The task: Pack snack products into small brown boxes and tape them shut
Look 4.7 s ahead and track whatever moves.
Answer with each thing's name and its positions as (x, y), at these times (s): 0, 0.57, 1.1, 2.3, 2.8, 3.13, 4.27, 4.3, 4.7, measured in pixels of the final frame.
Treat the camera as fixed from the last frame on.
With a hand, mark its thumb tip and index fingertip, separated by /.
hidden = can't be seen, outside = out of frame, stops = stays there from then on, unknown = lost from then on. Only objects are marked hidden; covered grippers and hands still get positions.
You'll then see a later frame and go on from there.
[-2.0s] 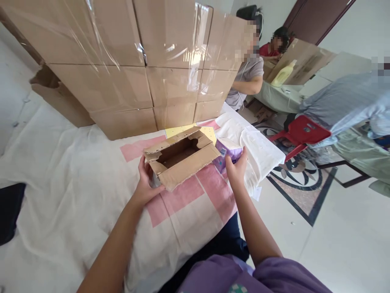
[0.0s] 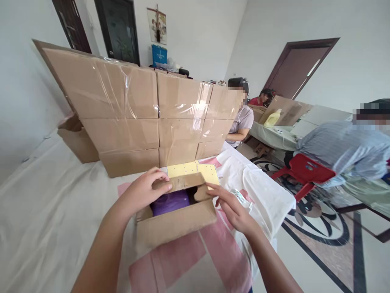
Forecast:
small worn brown cardboard box: (175, 212) (171, 205) (166, 202) stops
left hand: (171, 184)/(169, 185) (163, 194)/(159, 187) (246, 223)/(250, 201) (240, 208)/(242, 192) (239, 208)/(241, 188) (239, 210)/(239, 184) (239, 210)/(240, 187) stops
right hand: (216, 202)/(205, 190) (196, 192)/(200, 174) (262, 210)/(256, 209) (263, 216)/(272, 223) (257, 221)/(264, 225) (260, 220)/(268, 226) (250, 207)/(246, 200) (250, 208)/(246, 201) (259, 215)/(257, 217)

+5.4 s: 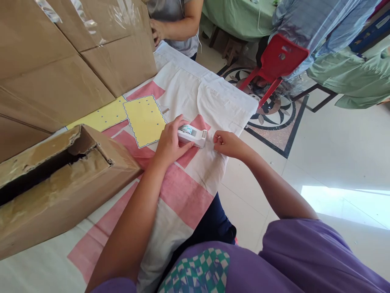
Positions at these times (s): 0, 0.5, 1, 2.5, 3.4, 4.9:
strip of clear tape: (210, 142) (222, 140) (217, 136) (209, 137) (203, 148) (39, 166)
left hand: (193, 143)/(184, 115) (192, 143)/(183, 115) (192, 142)/(185, 115) (193, 141)/(189, 117) (198, 150)/(198, 140) outside/(3, 174)
right hand: (217, 150)/(216, 145) (239, 151)/(238, 145) (226, 130)/(226, 128) (210, 140)/(213, 141) (201, 158)/(204, 151) (64, 175)/(77, 187)

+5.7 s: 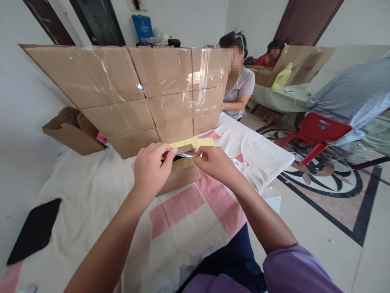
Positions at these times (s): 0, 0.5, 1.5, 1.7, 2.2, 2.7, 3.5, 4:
small worn brown cardboard box: (178, 171) (178, 171) (186, 180) (187, 179) (185, 179) (186, 179) (187, 180) (184, 184)
strip of clear tape: (186, 155) (188, 166) (185, 164) (184, 163) (181, 162) (185, 165) (188, 170) hidden
left hand: (173, 149)/(171, 159) (176, 159)/(173, 168) (173, 168)/(176, 162) (174, 169)/(179, 149) (176, 158)/(179, 151) (177, 159)/(180, 156) (177, 159)/(182, 154) (184, 164)/(189, 160)
right hand: (198, 161)/(198, 165) (201, 174)/(208, 180) (193, 163)/(199, 176) (191, 164)/(197, 174) (187, 168)/(192, 176) (195, 165)/(200, 170) (202, 177)/(192, 173) (196, 166)/(193, 168)

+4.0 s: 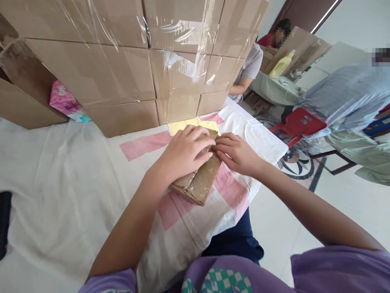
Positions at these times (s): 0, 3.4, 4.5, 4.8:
small worn brown cardboard box: (198, 173) (234, 108) stops
brown cardboard box with printed flap: (26, 88) (26, 88) outside outside
pink and white snack pack: (67, 102) (67, 102) (37, 90) (50, 95)
left hand: (207, 150)/(211, 146) (162, 135)/(162, 138) (36, 105)/outside (41, 103)/outside
right hand: (218, 154)/(211, 155) (191, 145)/(188, 150) (36, 106)/(41, 89) (55, 114)/(72, 96)

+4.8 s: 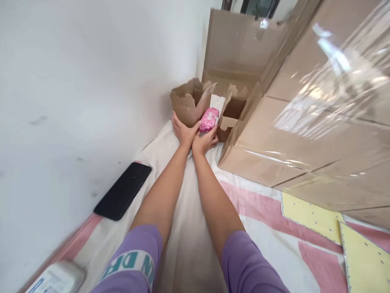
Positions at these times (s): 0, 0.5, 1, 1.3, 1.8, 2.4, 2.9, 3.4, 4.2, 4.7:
brown cardboard box with printed flap: (191, 103) (176, 98) (198, 167) outside outside outside outside outside outside outside
pink and white snack pack: (209, 120) (200, 116) outside hidden hidden hidden hidden outside hidden hidden
left hand: (200, 121)/(173, 110) (187, 116)/(161, 108) (199, 242)/(158, 191) outside/(257, 219) outside/(254, 218) outside/(270, 232) outside/(274, 236) outside/(277, 239) outside/(345, 252) outside
right hand: (200, 130)/(217, 123) (185, 124)/(201, 114) outside outside outside unknown

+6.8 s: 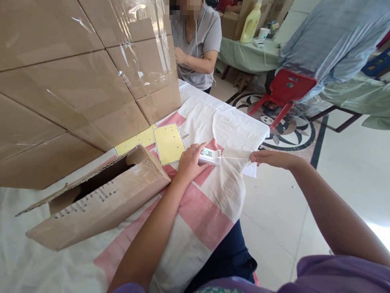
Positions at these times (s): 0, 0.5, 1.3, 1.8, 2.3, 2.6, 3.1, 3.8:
strip of clear tape: (236, 155) (237, 157) (238, 162) (237, 162) (245, 162) (257, 153) (223, 147) (227, 152)

